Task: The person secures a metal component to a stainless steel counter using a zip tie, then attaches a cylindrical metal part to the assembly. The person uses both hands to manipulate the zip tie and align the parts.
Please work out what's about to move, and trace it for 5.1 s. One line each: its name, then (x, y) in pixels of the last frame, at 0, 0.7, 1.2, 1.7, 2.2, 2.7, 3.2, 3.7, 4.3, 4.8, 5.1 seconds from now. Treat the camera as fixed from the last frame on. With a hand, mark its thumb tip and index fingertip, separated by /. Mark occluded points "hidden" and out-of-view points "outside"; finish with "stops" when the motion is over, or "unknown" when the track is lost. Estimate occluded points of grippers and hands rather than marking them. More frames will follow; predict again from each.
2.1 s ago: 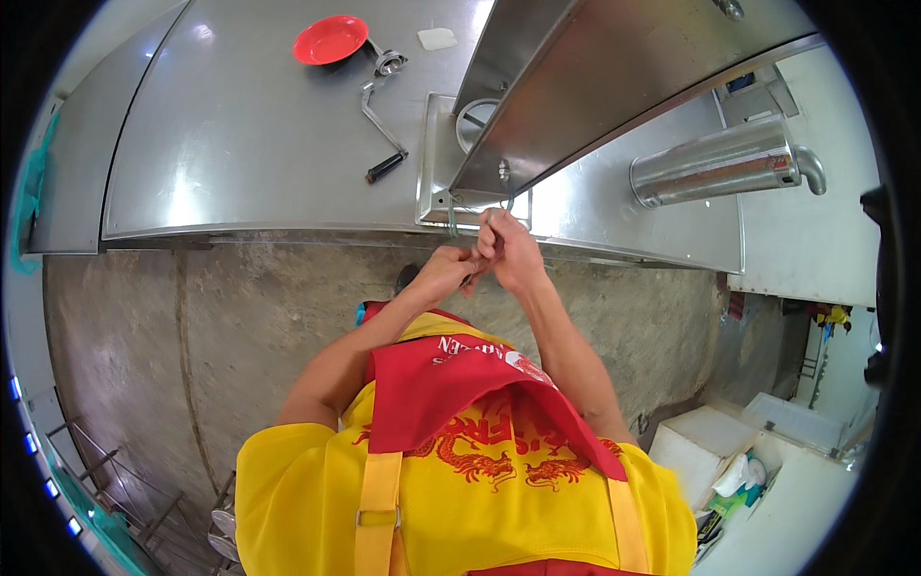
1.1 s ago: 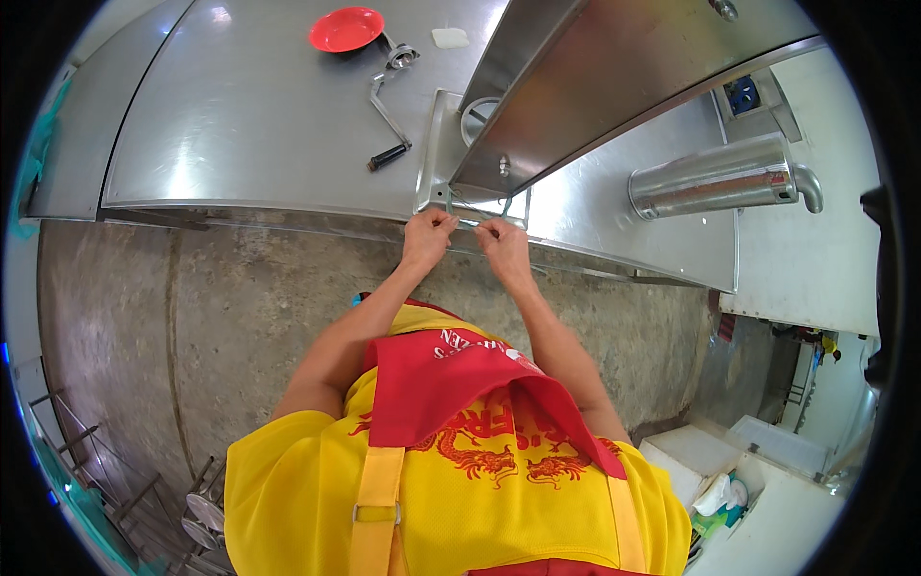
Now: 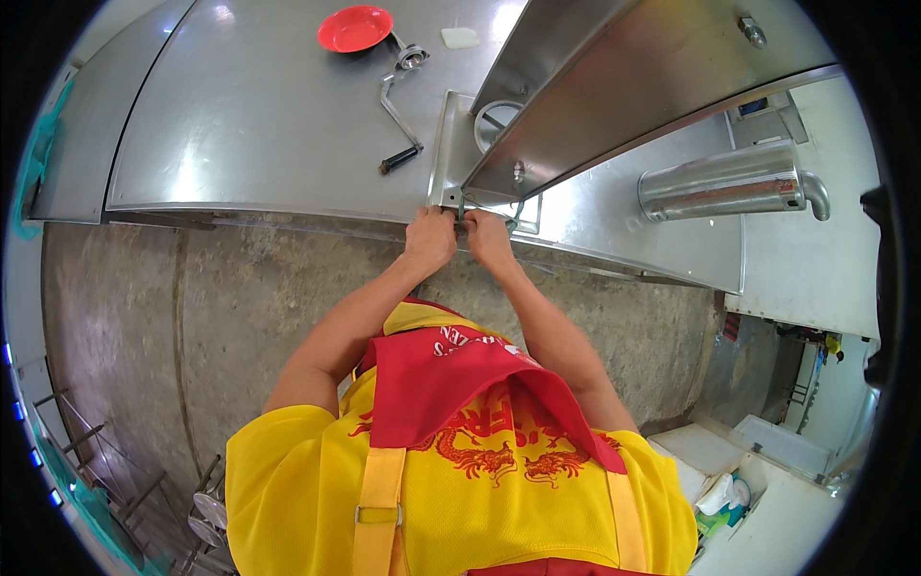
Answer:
thin green tie cord: (460, 217) (462, 224) (462, 217) (467, 206) (472, 194) (471, 225) (472, 229) (489, 242) (478, 232) (496, 229) (496, 225)
left hand: (452, 228)/(446, 224) (399, 176)/(408, 185) (413, 167)/(397, 200) (425, 145)/(392, 169) (419, 147)/(396, 184) (440, 258)/(458, 261) (469, 261)/(477, 249) (472, 240)/(465, 237) (456, 214)/(432, 201) (475, 227)/(484, 221) (471, 231)/(489, 229)
right hand: (466, 222)/(466, 218) (461, 273)/(463, 262) (420, 233)/(424, 224) (416, 208)/(416, 208) (423, 215)/(424, 218) (524, 258)/(509, 260) (478, 242)/(473, 232) (508, 245)/(503, 244) (508, 225)/(506, 226) (513, 229)/(512, 232) (504, 228)/(502, 232)

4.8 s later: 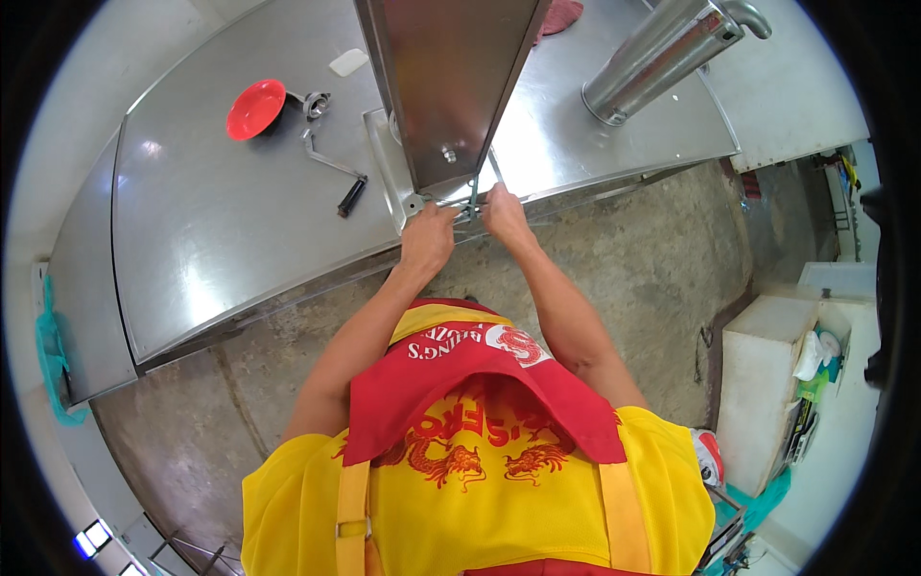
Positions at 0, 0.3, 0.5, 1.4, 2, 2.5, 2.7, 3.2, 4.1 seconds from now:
thin green tie cord: (469, 212) (468, 208) (471, 207) (439, 218) (460, 209) (456, 211) (448, 217) (443, 216) (441, 222)
left hand: (446, 221)/(452, 211) (447, 226)/(462, 215) (445, 223)/(455, 217) (422, 221)/(426, 234) (446, 214)/(452, 204) (449, 212)/(448, 217) (427, 215)/(429, 214) (435, 236)/(435, 226) (414, 218)/(412, 231)
right hand: (487, 202)/(487, 206) (478, 206)/(479, 210) (480, 204)/(481, 207) (451, 214)/(446, 213) (462, 216)/(458, 210) (463, 217)/(463, 216) (464, 210)/(466, 211) (455, 217)/(451, 214) (464, 216)/(461, 221)

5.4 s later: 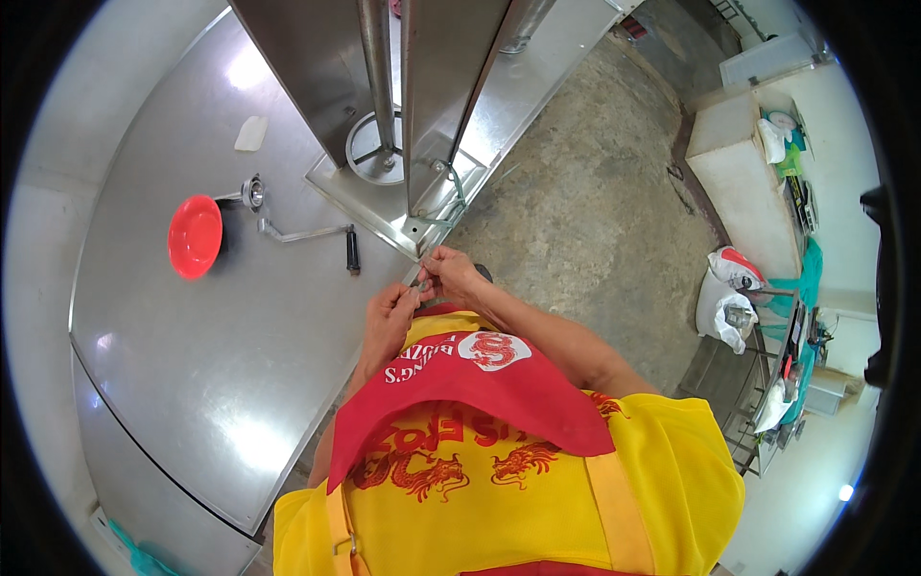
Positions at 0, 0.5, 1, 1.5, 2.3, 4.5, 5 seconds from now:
thin green tie cord: (442, 226) (453, 224) (459, 214) (456, 212) (447, 207) (456, 215) (454, 219)
left hand: (414, 290)/(413, 307) (386, 296)/(395, 307) (480, 239)/(464, 227) (457, 223)/(441, 217) (456, 201)/(452, 204) (461, 217)/(461, 211) (468, 224)/(472, 222)
right hand: (422, 259)/(426, 265) (466, 235)/(466, 243) (473, 203)/(477, 204) (463, 180)/(465, 177) (447, 178)/(451, 172) (495, 211)/(496, 217) (466, 219)/(445, 216)

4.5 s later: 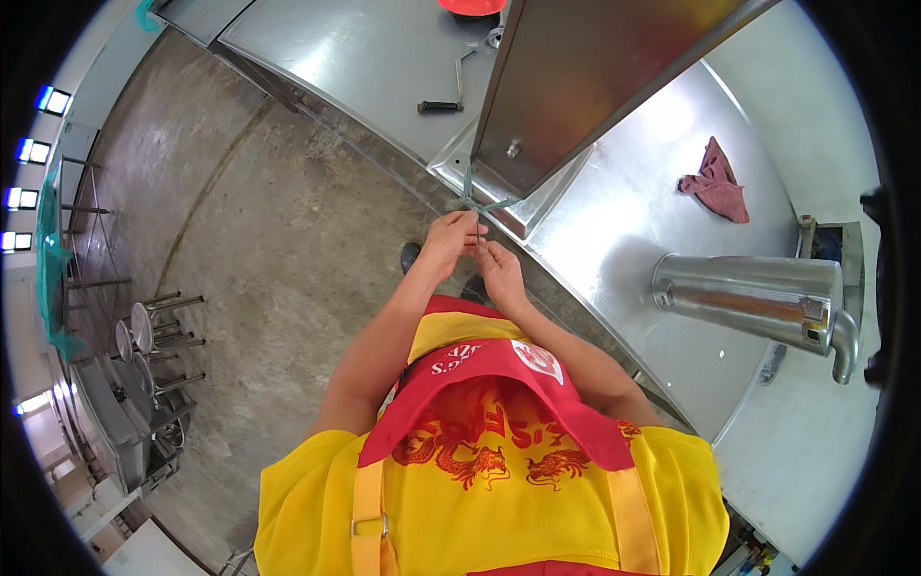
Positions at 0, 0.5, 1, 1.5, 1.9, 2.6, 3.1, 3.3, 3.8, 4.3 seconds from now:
left hand: (473, 214)/(481, 219) (464, 213)/(466, 221) (434, 189)/(434, 191) (376, 197)/(371, 192) (431, 181)/(437, 186) (458, 198)/(455, 191) (465, 193)/(463, 193) (459, 198)/(461, 200) (457, 206)/(462, 200) (459, 197)/(453, 195)
right hand: (478, 248)/(472, 253) (471, 220)/(475, 201) (471, 200)/(472, 198) (474, 199)/(477, 198) (477, 196)/(481, 203) (478, 198)/(480, 205) (479, 208)/(480, 210) (481, 208)/(483, 208) (484, 211)/(484, 200) (482, 204)/(481, 194)

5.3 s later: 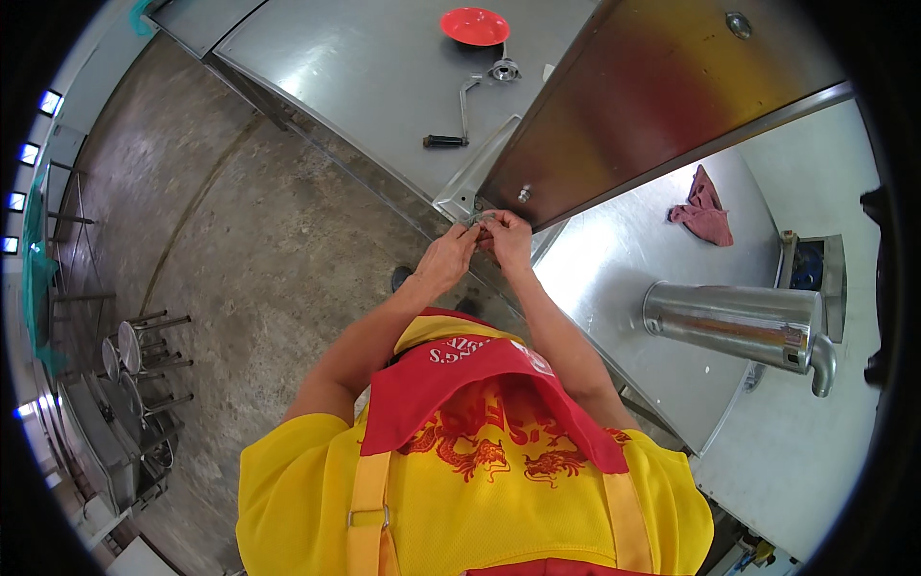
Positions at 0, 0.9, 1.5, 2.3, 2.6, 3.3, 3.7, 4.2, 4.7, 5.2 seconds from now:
thin green tie cord: (476, 219) (466, 238) (469, 232) (465, 246) (468, 239) (472, 234) (473, 233) (472, 231) (475, 228) (469, 234)
left hand: (471, 247)/(479, 226) (436, 233)/(441, 237) (459, 258)/(456, 282) (439, 232)/(443, 233) (441, 223)/(443, 221) (462, 225)/(459, 227) (459, 225)/(461, 229) (459, 222)/(458, 221) (464, 229)/(465, 232) (441, 201)/(445, 224)
right hand: (488, 218)/(483, 216) (471, 219)/(474, 217) (466, 263)/(461, 250) (455, 272)/(458, 263) (491, 246)/(490, 235) (485, 241)/(486, 225) (483, 236)/(488, 230) (492, 234)/(495, 227) (483, 223)/(487, 215) (472, 247)/(477, 234)

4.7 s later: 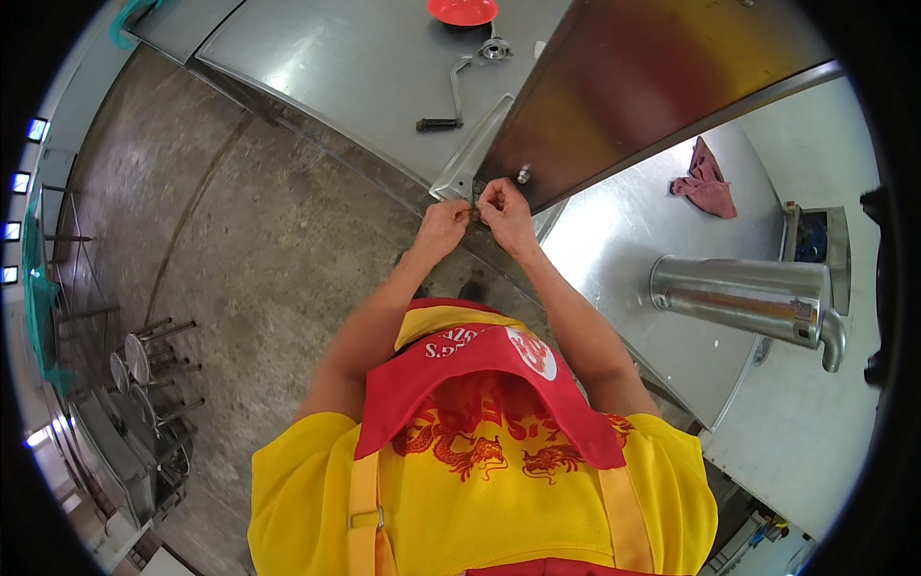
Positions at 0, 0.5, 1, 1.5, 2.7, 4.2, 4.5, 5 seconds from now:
left hand: (463, 212)/(464, 214) (437, 185)/(443, 208) (462, 223)/(456, 227) (453, 220)/(460, 229) (447, 211)/(451, 206) (463, 217)/(472, 212) (471, 213)/(471, 210) (448, 216)/(442, 218)
right hand: (481, 205)/(485, 196) (471, 230)/(476, 216) (476, 220)/(482, 213) (479, 227)/(486, 213) (453, 245)/(452, 240) (479, 208)/(485, 209) (478, 207)/(482, 207) (472, 224)/(473, 213)

